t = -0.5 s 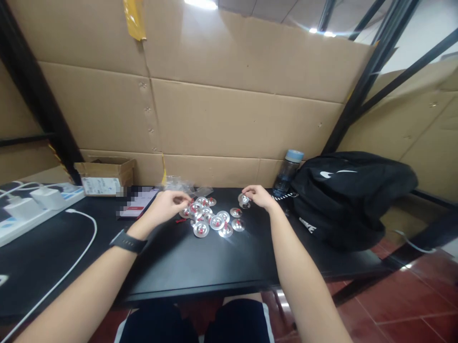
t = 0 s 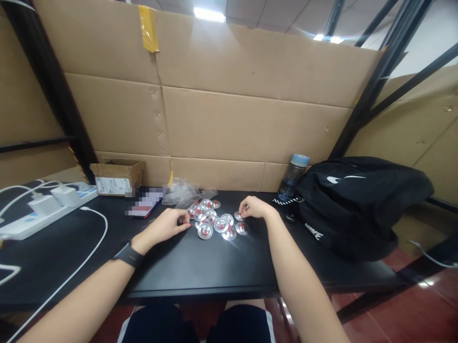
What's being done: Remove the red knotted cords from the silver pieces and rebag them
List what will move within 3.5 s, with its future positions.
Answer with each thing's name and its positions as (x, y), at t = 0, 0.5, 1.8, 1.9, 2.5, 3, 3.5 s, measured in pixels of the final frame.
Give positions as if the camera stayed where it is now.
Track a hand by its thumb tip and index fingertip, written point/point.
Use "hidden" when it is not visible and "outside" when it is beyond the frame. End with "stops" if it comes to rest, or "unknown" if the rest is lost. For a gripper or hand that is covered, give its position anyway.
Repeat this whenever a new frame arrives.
round silver piece: (239, 215) (205, 203) (215, 205) (214, 208) (210, 202) (231, 195) hidden
red knotted cord: (190, 218) hidden (187, 228) (187, 228) hidden hidden hidden
red knotted cord: (227, 210) (213, 203) (213, 205) (213, 208) (210, 202) (193, 214) (190, 214)
left hand: (191, 225)/(188, 226) (202, 211)/(203, 207) (208, 206)/(211, 200) (210, 207)/(212, 200) (206, 207)/(205, 206) (190, 221)/(197, 217) (190, 218)/(198, 218)
right hand: (243, 218)/(241, 215) (204, 205)/(206, 206) (206, 218)/(207, 203) (205, 222)/(206, 209) (208, 214)/(212, 197) (229, 205)/(231, 195) (232, 215)/(230, 210)

